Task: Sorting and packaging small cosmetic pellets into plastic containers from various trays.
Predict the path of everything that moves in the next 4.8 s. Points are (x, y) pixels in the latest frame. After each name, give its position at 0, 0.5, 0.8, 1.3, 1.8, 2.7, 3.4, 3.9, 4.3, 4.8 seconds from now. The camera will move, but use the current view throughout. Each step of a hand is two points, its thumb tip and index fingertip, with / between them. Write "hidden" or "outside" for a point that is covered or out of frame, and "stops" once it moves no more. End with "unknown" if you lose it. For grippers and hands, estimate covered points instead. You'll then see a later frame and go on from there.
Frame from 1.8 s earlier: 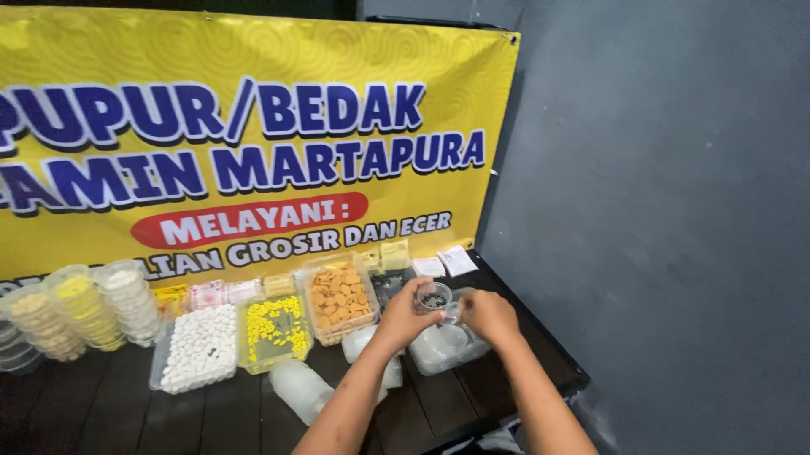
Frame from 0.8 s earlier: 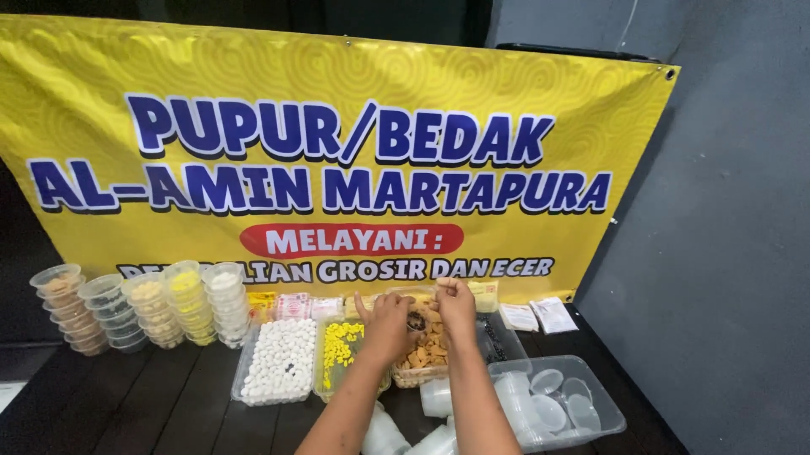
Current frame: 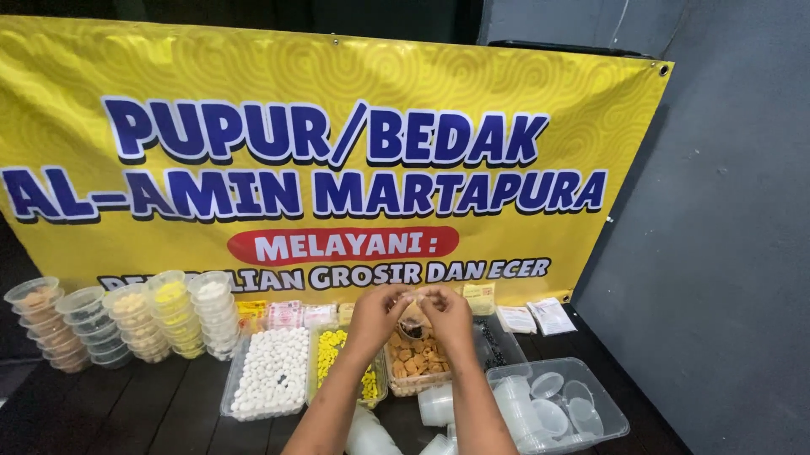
small clear cup of black pellets: (413, 326) (415, 326) (416, 327) (414, 327) (411, 326) (410, 324) (411, 324) (409, 325) (407, 328) (400, 299)
clear round plastic lid: (413, 298) (420, 297) (420, 298) (414, 286) (411, 286) (406, 277) (406, 278) (415, 274) (441, 260) (422, 274)
left hand: (412, 298)/(412, 291) (416, 294)/(416, 290) (418, 295)/(419, 284) (411, 290)/(411, 287) (409, 288)/(408, 287) (391, 280)/(395, 279) (393, 281)/(394, 284) (389, 279)/(394, 268) (410, 347)/(409, 330) (408, 314)/(402, 307)
right hand: (419, 300)/(417, 292) (429, 293)/(427, 289) (430, 295)/(427, 294) (415, 290)/(412, 288) (419, 285)/(417, 285) (420, 277)/(414, 274) (418, 281)/(415, 277) (440, 276)/(433, 270) (452, 268)/(448, 247) (434, 279)/(430, 271)

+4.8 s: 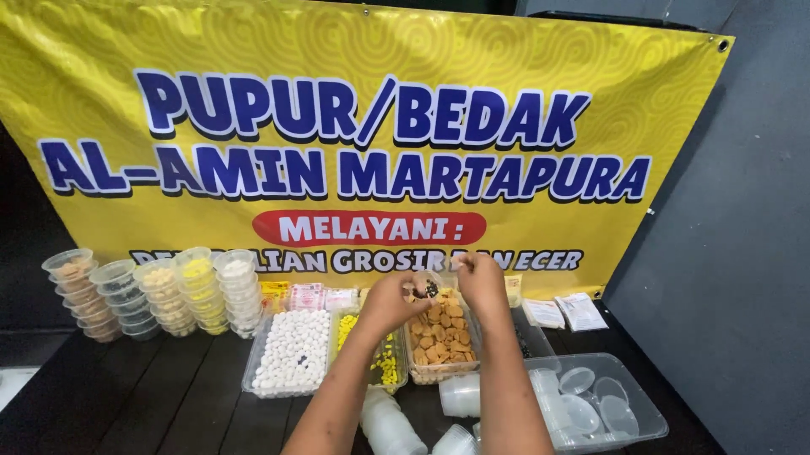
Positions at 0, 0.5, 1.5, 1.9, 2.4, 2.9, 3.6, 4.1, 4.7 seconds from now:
clear round plastic lid: (445, 264) (426, 270) (426, 267) (428, 270) (417, 276) (425, 272) (422, 277) (417, 270) (421, 275)
left hand: (431, 303)/(425, 296) (435, 300)/(412, 268) (424, 271)/(417, 256) (421, 262)/(423, 261) (416, 261)/(419, 283) (421, 265)/(427, 271) (417, 264)/(417, 287) (401, 262)/(416, 266) (417, 263)/(420, 263)
right hand: (458, 270)/(454, 262) (435, 273)/(431, 270) (439, 262)/(438, 263) (440, 254)/(438, 269) (416, 263)/(416, 275) (437, 257)/(430, 274) (433, 263)/(423, 293) (423, 253)/(422, 265) (430, 261)/(428, 276)

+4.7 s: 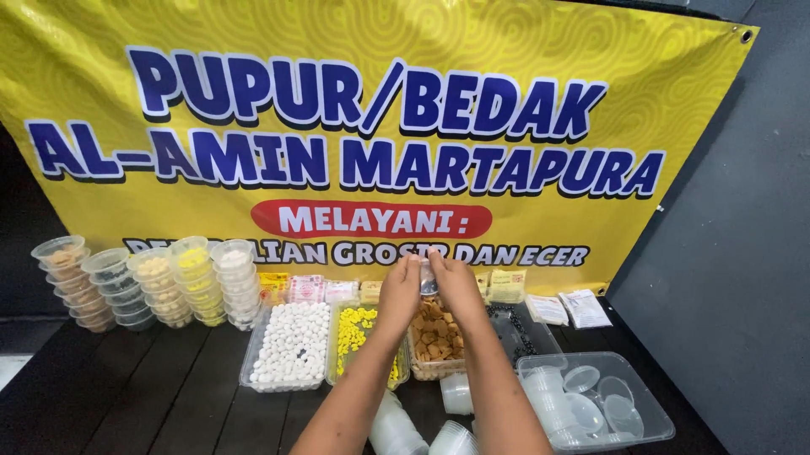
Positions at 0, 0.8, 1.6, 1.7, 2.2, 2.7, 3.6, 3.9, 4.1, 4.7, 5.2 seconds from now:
small clear cup of black pellets: (427, 278) (434, 265) (430, 254) (422, 249) (168, 234) (102, 254) (104, 257) stops
clear round plastic lid: (427, 270) (434, 259) (430, 249) (422, 244) (167, 229) (100, 248) (102, 251) stops
left hand: (424, 258)/(426, 258) (416, 258)/(421, 252) (424, 259)/(413, 242) (418, 253)/(404, 238) (183, 242)/(165, 226) (108, 285)/(109, 254) (118, 287)/(113, 259) (124, 287)/(120, 260) (129, 286)/(124, 259) (276, 274)/(282, 261) (433, 409)/(439, 372)
right hand: (436, 256)/(432, 270) (450, 255)/(447, 257) (460, 251)/(455, 250) (456, 238)/(444, 245) (245, 226)/(222, 229) (179, 244)/(166, 250) (172, 248)/(170, 253) (166, 247)/(166, 253) (167, 246)/(166, 254) (290, 287)/(292, 277) (467, 390)/(457, 371)

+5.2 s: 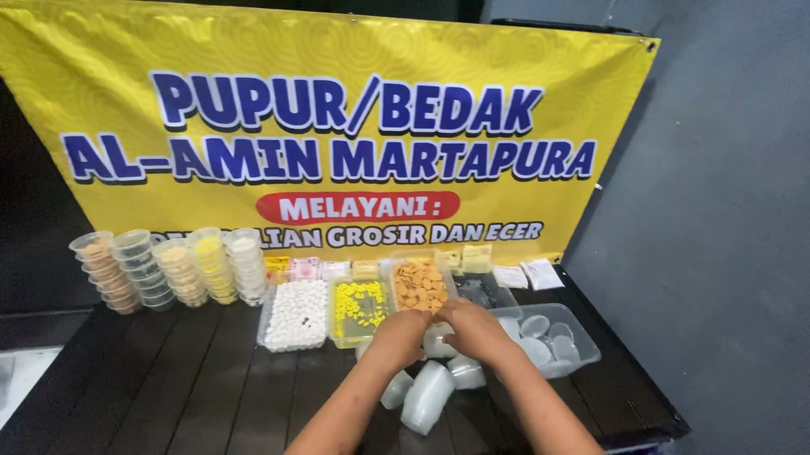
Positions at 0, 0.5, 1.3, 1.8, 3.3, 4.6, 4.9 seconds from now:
small clear plastic cup: hidden hidden (428, 338) (425, 335) (423, 319) (383, 279) (387, 272)
small empty clear plastic cup: hidden hidden (444, 338) (447, 334) (445, 331) (430, 350) (428, 350)
left hand: (419, 357)/(423, 328) (417, 356)/(418, 330) (425, 357)/(416, 329) (423, 357)/(417, 330) (437, 340)/(433, 302) (388, 291)/(394, 268) (393, 273)/(394, 260)
right hand: (446, 340)/(438, 325) (442, 354)/(435, 327) (438, 357)/(432, 326) (436, 354)/(434, 324) (433, 332)/(426, 324) (437, 355)/(429, 335) (433, 325)/(423, 313)

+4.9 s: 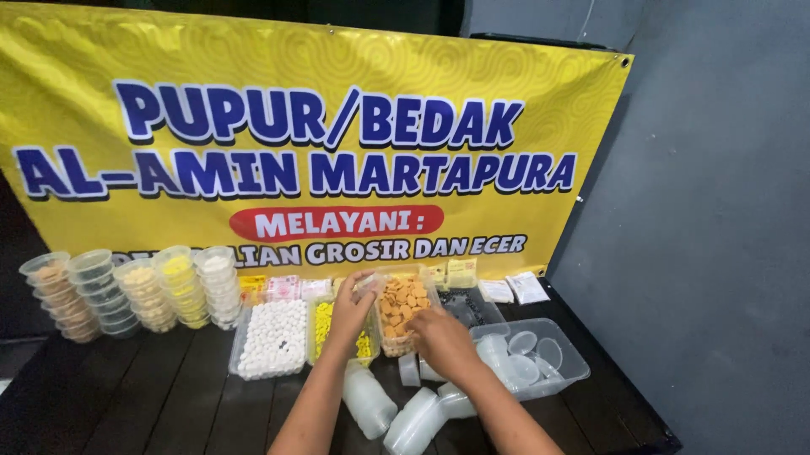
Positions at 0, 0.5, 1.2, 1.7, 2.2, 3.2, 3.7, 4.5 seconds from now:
clear tray of flat orange pieces: (405, 303) (405, 299) (462, 290) (461, 304) (458, 303) (470, 306) stops
small clear plastic cup: (368, 287) (366, 288) (382, 293) (381, 298) stops
left hand: (374, 287)/(375, 274) (372, 299)/(371, 278) (388, 306)/(382, 286) (388, 312)/(381, 290) (388, 314)/(379, 290) (391, 305)/(376, 285) (392, 306)/(377, 285) (394, 313)/(373, 280)
right hand: (416, 340)/(406, 328) (422, 325)/(424, 330) (493, 317)/(484, 319) (492, 325)/(481, 328) (481, 319)/(475, 319) (419, 318)/(416, 316) (418, 317)/(417, 318) (384, 300)/(386, 291)

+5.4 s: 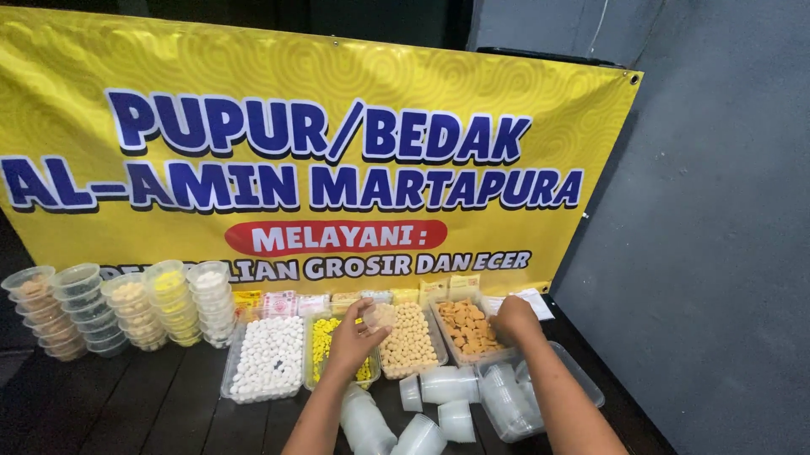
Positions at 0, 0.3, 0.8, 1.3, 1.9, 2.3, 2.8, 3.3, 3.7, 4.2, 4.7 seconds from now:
clear tray of flat orange pieces: (470, 329) (469, 328) (510, 290) (563, 324) (561, 327) (551, 333) (569, 339) stops
right hand: (492, 320)/(502, 320) (496, 318)/(503, 315) (544, 288)/(537, 276) (585, 323)/(575, 309) (587, 312)/(573, 310) (573, 325)/(569, 316) (491, 294)/(498, 291) (500, 305)/(487, 294) (488, 294)/(485, 291) (496, 301)/(484, 295) (488, 303)/(487, 290)

